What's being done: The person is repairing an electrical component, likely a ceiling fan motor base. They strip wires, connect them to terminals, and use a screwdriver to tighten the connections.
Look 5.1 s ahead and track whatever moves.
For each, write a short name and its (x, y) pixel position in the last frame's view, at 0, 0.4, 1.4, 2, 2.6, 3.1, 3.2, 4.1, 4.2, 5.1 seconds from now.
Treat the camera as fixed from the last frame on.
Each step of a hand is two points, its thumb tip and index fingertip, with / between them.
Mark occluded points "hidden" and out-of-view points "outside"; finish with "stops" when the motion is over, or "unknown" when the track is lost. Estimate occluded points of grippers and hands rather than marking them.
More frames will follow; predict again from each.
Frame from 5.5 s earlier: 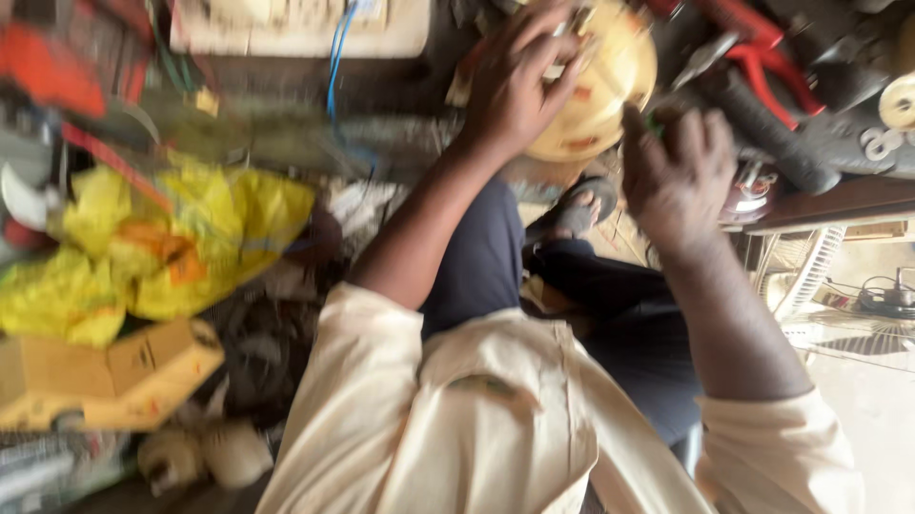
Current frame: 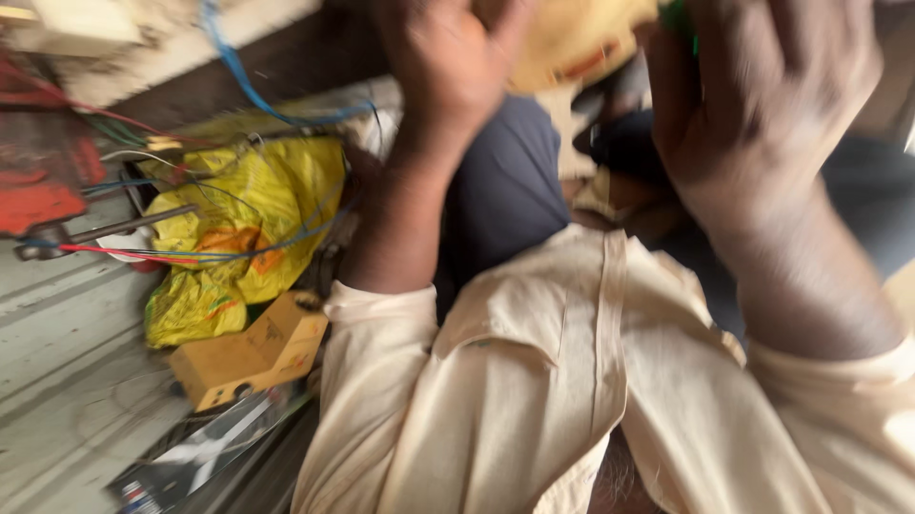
green-handled screwdriver: (678, 20) (675, 52) (667, 14) (638, 6) outside outside outside (609, 8) (604, 13) (621, 15)
right hand: (684, 66)/(695, 49) (671, 49)/(695, 38) (676, 58)/(627, 1) (633, 31)/outside (671, 49)/outside (641, 32)/outside (627, 21)/outside (646, 61)/outside (636, 55)/(595, 1) (622, 34)/(616, 9)

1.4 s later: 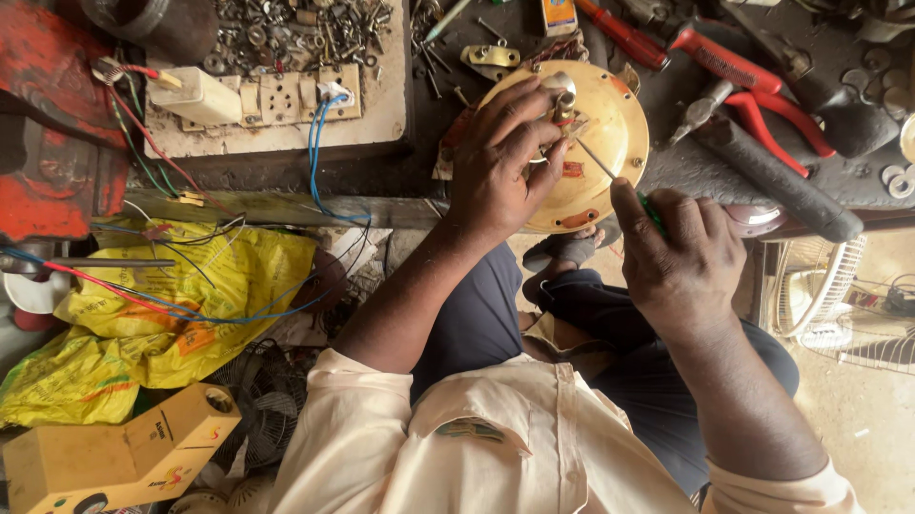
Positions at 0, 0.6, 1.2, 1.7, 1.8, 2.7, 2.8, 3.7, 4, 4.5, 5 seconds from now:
green-handled screwdriver: (636, 196) (622, 187) (625, 178) (618, 177) (617, 177) (611, 182) (608, 183) (614, 188) (604, 181) stops
round cream ceiling fan motor: (563, 147) (562, 144) (561, 142) (561, 144) (559, 144) (552, 146) stops
right hand: (636, 221)/(619, 182) (616, 199)/(617, 178) (638, 213)/(616, 174) (627, 199)/(612, 173) (618, 192)/(604, 168) (626, 216)/(612, 177) (621, 211)/(606, 176) (612, 199)/(613, 184) (621, 206)/(604, 177) (614, 198)/(593, 166) (609, 196)/(602, 182)

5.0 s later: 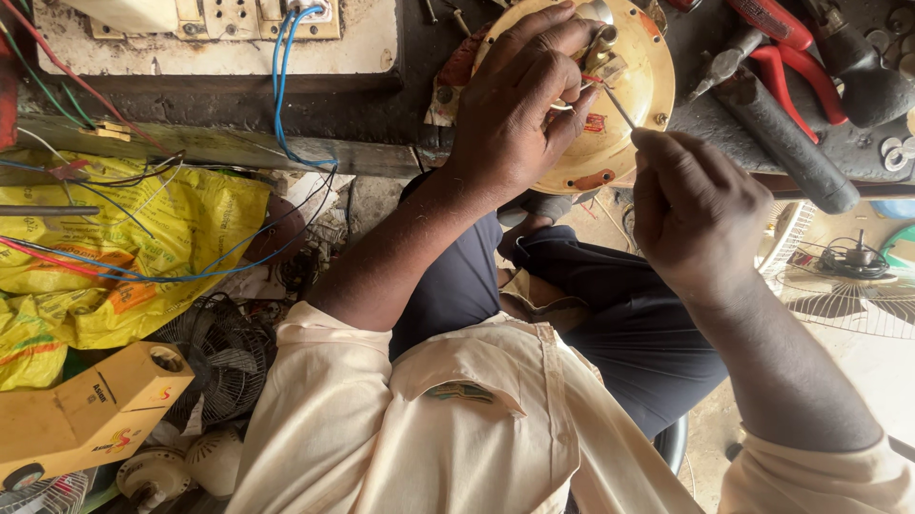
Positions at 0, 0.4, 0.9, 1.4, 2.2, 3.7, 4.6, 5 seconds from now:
green-handled screwdriver: (639, 137) (642, 143) (635, 191) (630, 197) (627, 196) (658, 121) (667, 98) (668, 106)
round cream ceiling fan motor: (578, 90) (585, 91) (590, 105) (587, 106) (578, 105) (581, 82) stops
silver cylindrical capacitor with wires: (590, 16) (594, 18) (604, 26) (607, 29) (582, 46) (592, 27) (599, 27) (603, 34)
left hand: (596, 89)/(568, 89) (592, 88)/(568, 82) (592, 104)/(584, 82) (591, 108)/(583, 96) (561, 132)/(552, 121) (603, 145)/(605, 104) (599, 111)/(590, 99) (593, 108)/(583, 102)
right hand: (646, 156)/(644, 139) (651, 151)/(643, 140) (615, 185)/(643, 155) (611, 198)/(641, 165) (607, 197)/(640, 162) (612, 122)/(686, 71) (622, 112)/(665, 76) (616, 120)/(674, 49)

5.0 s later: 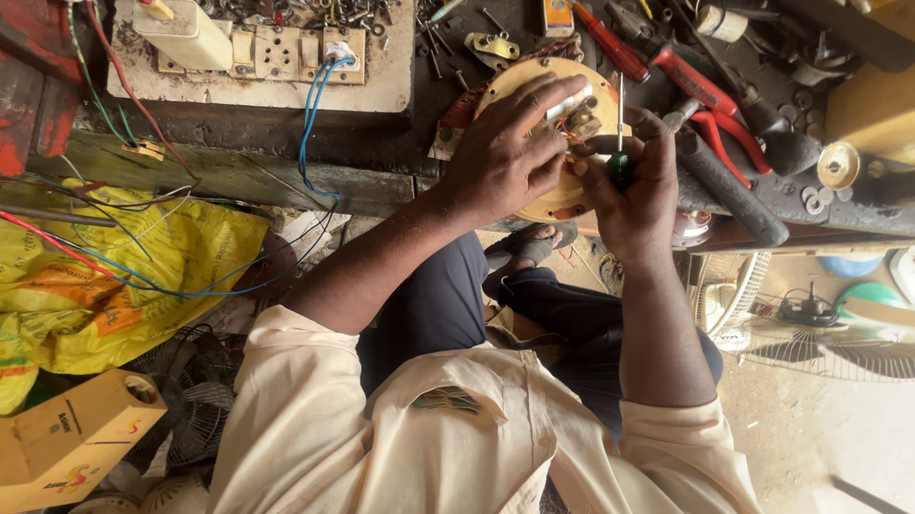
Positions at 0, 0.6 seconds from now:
green-handled screwdriver: (619, 154) (614, 176)
right hand: (579, 164)/(621, 113) (570, 170)/(622, 131)

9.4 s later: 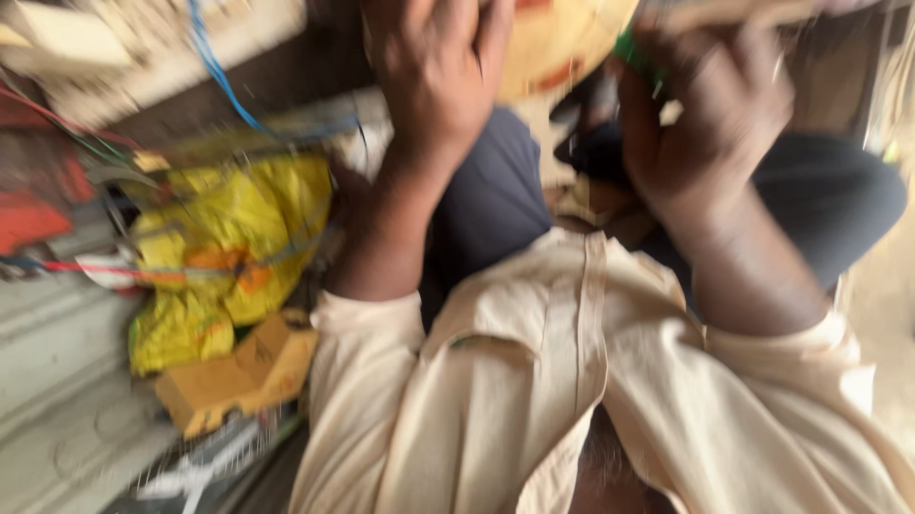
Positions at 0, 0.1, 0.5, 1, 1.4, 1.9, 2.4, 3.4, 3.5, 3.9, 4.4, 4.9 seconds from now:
green-handled screwdriver: (626, 47) (626, 55) (623, 50) (621, 48) (617, 46) (627, 53) (636, 62) (675, 38) (652, 50) (662, 54) (670, 18) (639, 36)
round cream ceiling fan motor: (550, 21) outside outside outside outside outside outside outside outside outside outside outside
left hand: (494, 7)/outside outside outside outside outside outside outside/(508, 4) outside outside outside outside outside
right hand: (641, 73)/(650, 46) (631, 69)/(644, 46) (615, 66)/(636, 38) (614, 62)/(635, 34) (604, 76)/(631, 34) (613, 77)/(645, 67) (613, 97)/(659, 50) (648, 54)/(707, 18) (655, 83)/(684, 35) (642, 79)/(674, 47) (681, 45)/(697, 4) (630, 36)/(651, 28)

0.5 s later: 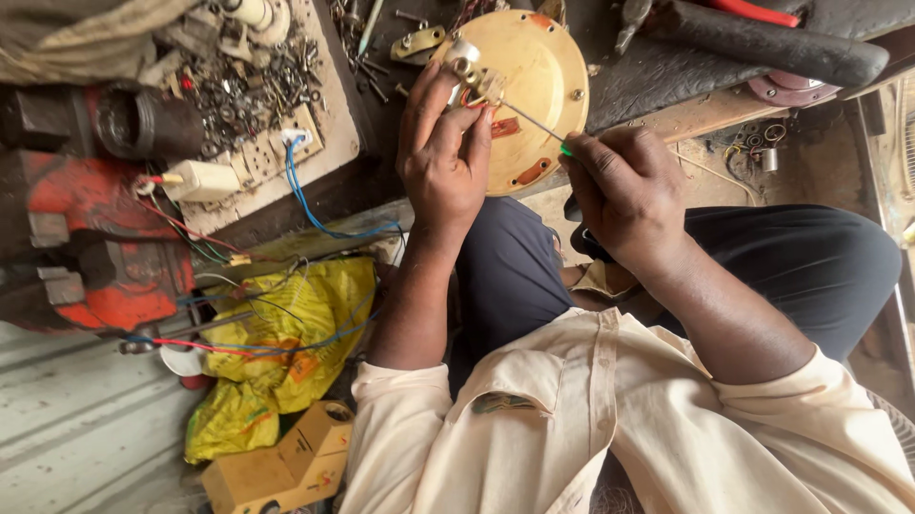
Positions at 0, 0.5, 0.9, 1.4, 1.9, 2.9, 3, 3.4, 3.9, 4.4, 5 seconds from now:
green-handled screwdriver: (566, 146) (565, 144) (562, 143) (572, 147) (578, 153) (595, 135) (588, 143) (590, 146) (597, 122) (575, 136) (588, 119)
silver cylindrical capacitor with wires: (457, 66) (452, 69) (450, 66) (467, 68) (475, 70) (485, 61) (466, 69) (480, 64) (480, 51) (465, 54) hidden
left hand: (489, 111)/(474, 114) (481, 114)/(469, 116) (479, 111)/(467, 113) (492, 109)/(479, 120) (499, 111)/(481, 123) (492, 112)/(485, 111) (468, 118)/(462, 91) (497, 106)/(482, 114) (497, 106)/(490, 105) (495, 105)/(484, 105) (506, 114)/(491, 96)
right hand: (565, 156)/(572, 137) (564, 154)/(571, 134) (558, 164)/(569, 134) (564, 164)/(587, 155) (566, 178)/(591, 143) (581, 147)/(612, 122) (596, 166)/(608, 132) (581, 164)/(597, 141) (610, 139)/(614, 112) (571, 136)/(579, 130) (608, 130)/(641, 100)

